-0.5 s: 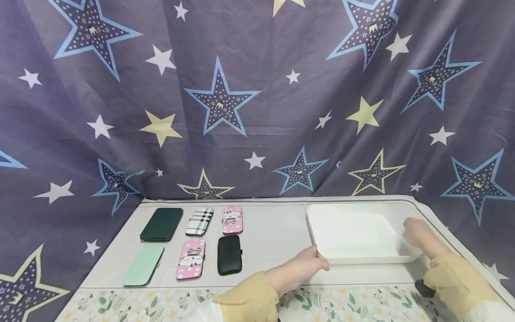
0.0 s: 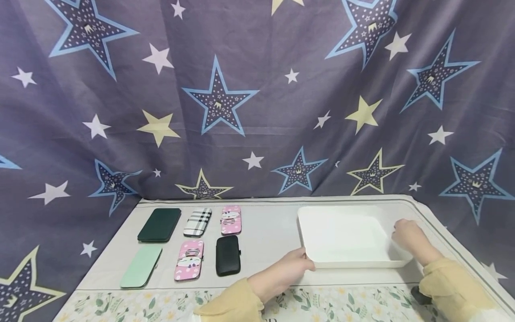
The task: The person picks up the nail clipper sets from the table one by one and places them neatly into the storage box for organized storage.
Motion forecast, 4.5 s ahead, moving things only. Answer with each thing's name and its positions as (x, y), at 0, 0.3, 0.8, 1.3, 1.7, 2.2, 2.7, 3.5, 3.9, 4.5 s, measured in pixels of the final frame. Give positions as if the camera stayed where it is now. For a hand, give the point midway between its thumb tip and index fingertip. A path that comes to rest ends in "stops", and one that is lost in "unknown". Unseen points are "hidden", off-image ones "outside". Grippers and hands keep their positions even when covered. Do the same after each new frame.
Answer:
white plastic storage tray: (352, 236) (344, 238) (329, 241) (315, 243) (307, 249) (302, 253) stops
left hand: (312, 256) (303, 257) (288, 264) (273, 267) (259, 273) (249, 281) (247, 279) (232, 240) (227, 230) (227, 239)
right hand: (389, 231) (382, 234) (366, 236) (353, 239) (345, 244) (340, 249) (333, 237) (336, 226) stops

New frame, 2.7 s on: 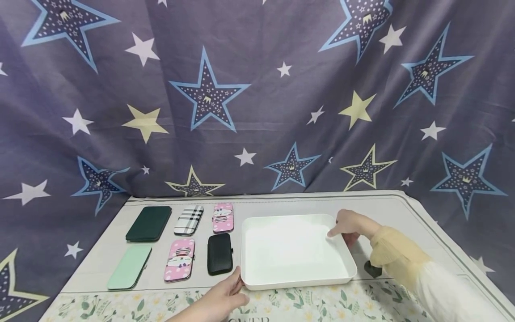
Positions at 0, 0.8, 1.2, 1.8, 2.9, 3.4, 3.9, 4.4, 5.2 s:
black nail clipper case: (220, 254) (220, 254) (220, 254) (220, 254) (218, 256) (221, 254) (224, 246) (229, 228) (267, 208)
left hand: (239, 279) (223, 240) (218, 229) (219, 238) (212, 242) (214, 240) (216, 232) (221, 215) (260, 197)
right hand: (326, 234) (329, 223) stops

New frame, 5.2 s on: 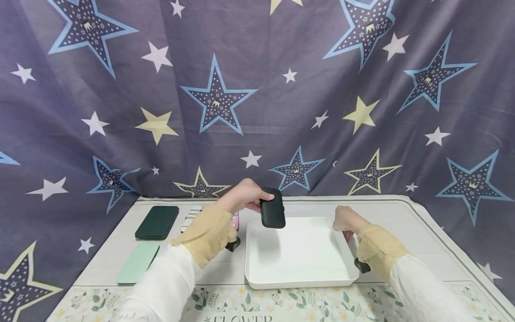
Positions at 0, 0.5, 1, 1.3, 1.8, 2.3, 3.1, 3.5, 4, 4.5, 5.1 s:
black nail clipper case: (272, 207) (305, 217) (321, 234) (323, 240) (327, 243) stops
left hand: (265, 198) (297, 206) (311, 221) (314, 227) (316, 230) (315, 229) (312, 229) (312, 225) (308, 214) (300, 211) (252, 239)

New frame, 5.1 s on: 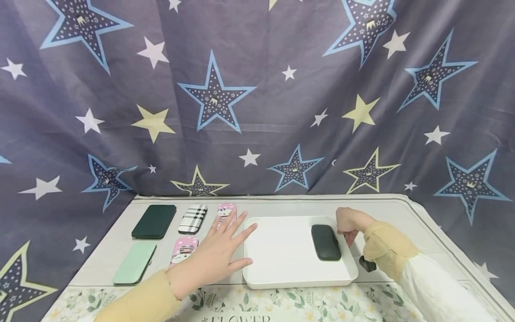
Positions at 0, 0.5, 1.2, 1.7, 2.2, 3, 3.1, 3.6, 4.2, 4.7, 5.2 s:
pink cartoon nail clipper case: (183, 251) (183, 251) (183, 251) (188, 257) (187, 256) (187, 254) (188, 254) (190, 254) (204, 245) (229, 232) (257, 214)
left hand: (250, 239) (204, 251) (183, 254) (180, 247) (180, 246) (179, 252) (179, 252) (181, 253) (198, 241) (222, 226) (250, 209)

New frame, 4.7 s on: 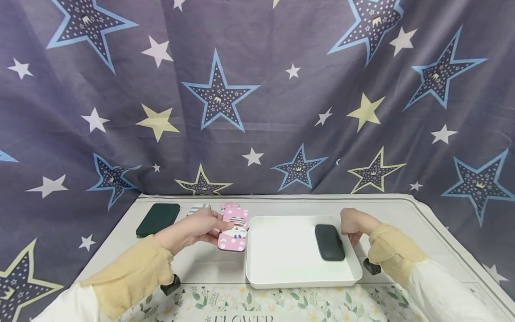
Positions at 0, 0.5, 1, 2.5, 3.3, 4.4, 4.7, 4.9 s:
pink cartoon nail clipper case: (233, 230) (262, 213) (287, 206) (306, 239) stops
left hand: (226, 225) (253, 208) (276, 203) (297, 237) stops

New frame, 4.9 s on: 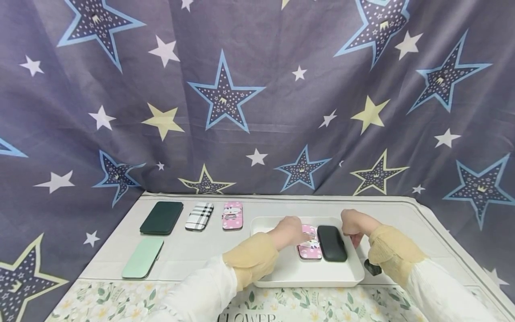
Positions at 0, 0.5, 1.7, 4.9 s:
left hand: (297, 235) (299, 215) (218, 224) (138, 251)

